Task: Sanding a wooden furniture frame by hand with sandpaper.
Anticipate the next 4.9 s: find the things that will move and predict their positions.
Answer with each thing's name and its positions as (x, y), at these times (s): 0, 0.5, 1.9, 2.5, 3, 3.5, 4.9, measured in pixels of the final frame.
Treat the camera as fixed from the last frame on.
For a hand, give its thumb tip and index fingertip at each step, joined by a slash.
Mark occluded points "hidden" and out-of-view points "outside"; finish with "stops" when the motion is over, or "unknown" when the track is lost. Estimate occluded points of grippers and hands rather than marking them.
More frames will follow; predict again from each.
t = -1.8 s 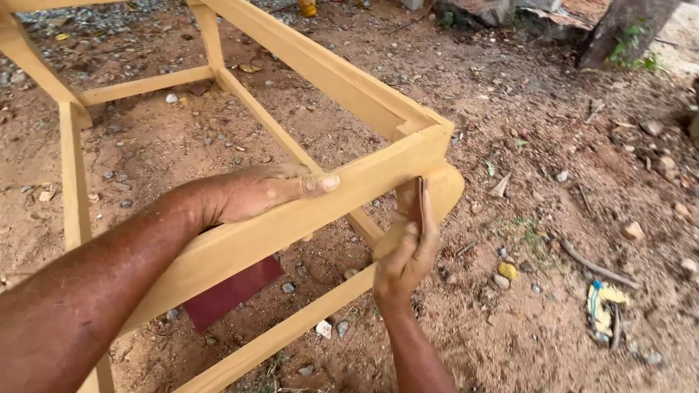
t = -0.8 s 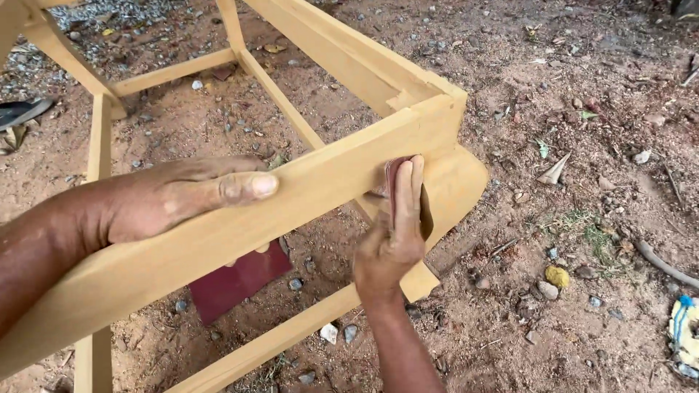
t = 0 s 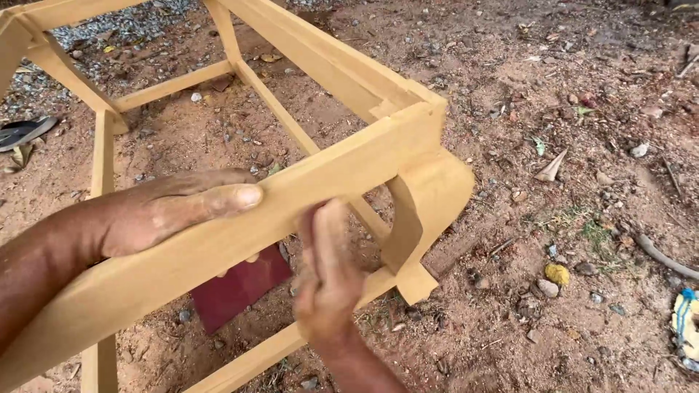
small folded maroon sandpaper: (313, 224) (376, 193) (351, 210) (384, 194) (252, 270) (365, 201) (327, 209)
left hand: (250, 191)/(254, 225) (243, 187)/(249, 224) (245, 186)/(258, 225) (244, 188)/(261, 224) (238, 186)/(254, 219) stops
right hand: (330, 242)/(358, 201) (360, 222)/(367, 188) (351, 234)/(368, 196) (345, 237)/(359, 201) (321, 250)/(323, 213) (366, 237)/(356, 207) (329, 255)/(338, 216)

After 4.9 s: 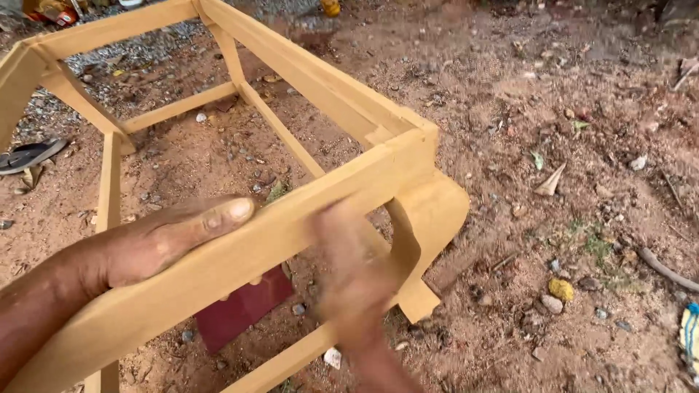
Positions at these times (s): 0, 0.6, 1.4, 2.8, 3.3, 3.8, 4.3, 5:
small folded maroon sandpaper: (325, 226) (243, 281) (314, 235) (309, 244) (372, 193) (278, 230) (361, 180) hidden
left hand: (237, 203)/(258, 240) (226, 207)/(248, 237) (234, 205)/(251, 244) (221, 200)/(242, 241) (237, 198)/(255, 248) (240, 204)/(253, 251) (244, 204)/(257, 245) (226, 217)/(266, 223)
right hand: (327, 271)/(336, 233) (280, 288)/(258, 262) (326, 263)/(310, 231) (353, 246)/(358, 207) (335, 257)/(321, 216) (291, 255)/(297, 212) (348, 209)/(379, 161) (357, 182)/(400, 150)

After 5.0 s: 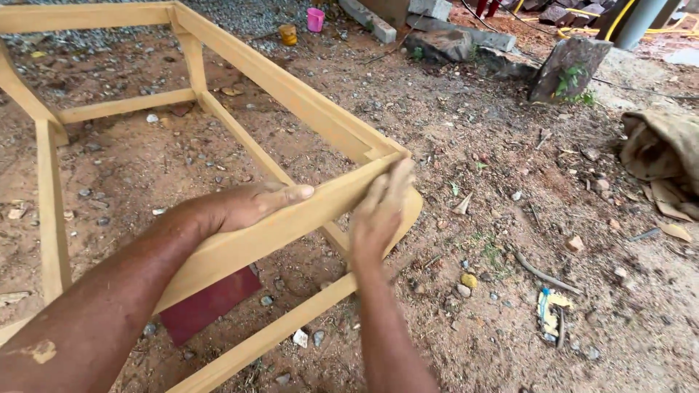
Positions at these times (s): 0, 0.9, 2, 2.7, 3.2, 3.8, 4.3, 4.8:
small folded maroon sandpaper: hidden hidden hidden (394, 184) (393, 187) (393, 182) (405, 183) (415, 171)
right hand: (382, 178)/(407, 159) (383, 173)/(412, 151) (395, 175)/(401, 165) (380, 194)/(400, 165) (383, 199)/(396, 184) (383, 194)/(398, 173) (394, 194)/(414, 171) (406, 182)/(398, 179)

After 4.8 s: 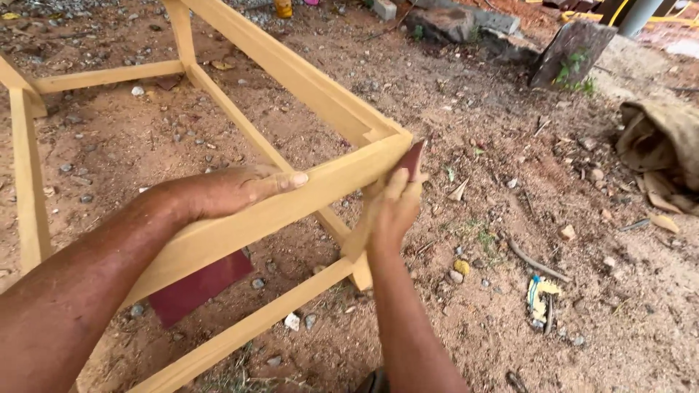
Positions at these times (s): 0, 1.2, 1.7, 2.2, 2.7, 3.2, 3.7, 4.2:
small folded maroon sandpaper: (411, 162) (397, 158) (404, 150) (441, 179) (440, 163) (413, 138) stops
left hand: (305, 179)/(295, 190) (299, 181)/(296, 189) (289, 175)/(289, 193) (297, 180)/(280, 176) (398, 103)/(363, 86) (389, 110)/(359, 104) (386, 103)/(350, 82) (386, 100)/(351, 83)
right hand: (401, 172)/(393, 169) (387, 171)/(411, 149) (390, 168)/(410, 150) (447, 191)/(457, 170) (437, 167)/(443, 149) (397, 144)/(408, 132) (395, 126)/(412, 126) (393, 144)/(405, 137)

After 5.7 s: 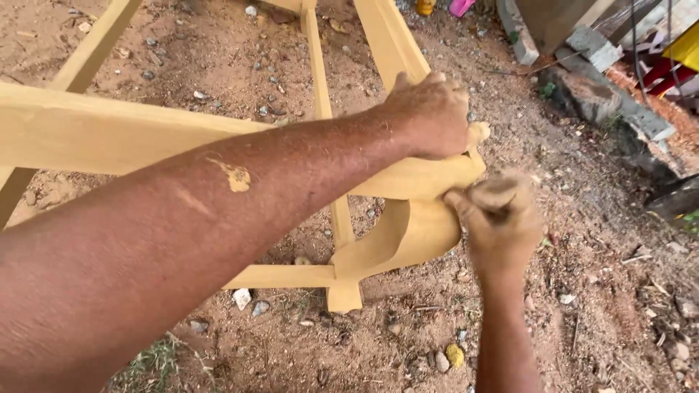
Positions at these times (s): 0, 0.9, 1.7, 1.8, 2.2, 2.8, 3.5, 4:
small folded maroon sandpaper: (481, 201) (498, 185) (489, 193) (488, 187) (506, 177) (511, 175) (503, 188) (510, 187)
right hand: (462, 179)/(480, 195) (476, 169)/(489, 176) (463, 187)/(477, 194) (464, 181)/(478, 182) (486, 168)/(495, 177) (490, 160)/(500, 170) (488, 165)/(504, 178) (485, 173)/(496, 180)

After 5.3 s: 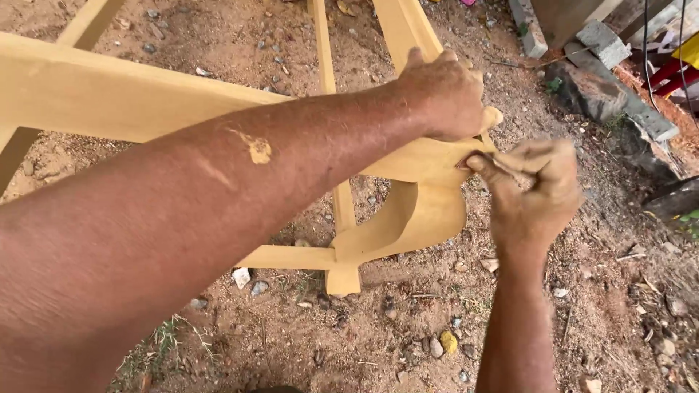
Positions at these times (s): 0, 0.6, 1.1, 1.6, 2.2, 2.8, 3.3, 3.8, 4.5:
small folded maroon sandpaper: (497, 167) (488, 160) (488, 186) (474, 175) (484, 192) (462, 188) (471, 184) (431, 165) (460, 188)
left hand: (500, 117)/(464, 89) (494, 113)/(464, 84) (495, 114)/(468, 76) (498, 112)/(466, 79) (499, 108)/(470, 76) (493, 108)/(445, 76) (478, 113)/(479, 102) (481, 107)/(448, 94) (472, 115)/(454, 85)
right hand: (469, 158)/(498, 170) (484, 144)/(502, 162) (466, 166)/(498, 175) (460, 158)/(482, 175) (459, 175)/(494, 191) (441, 171)/(473, 186) (455, 166)/(492, 177) (427, 154)/(449, 168) (446, 172)/(477, 184)

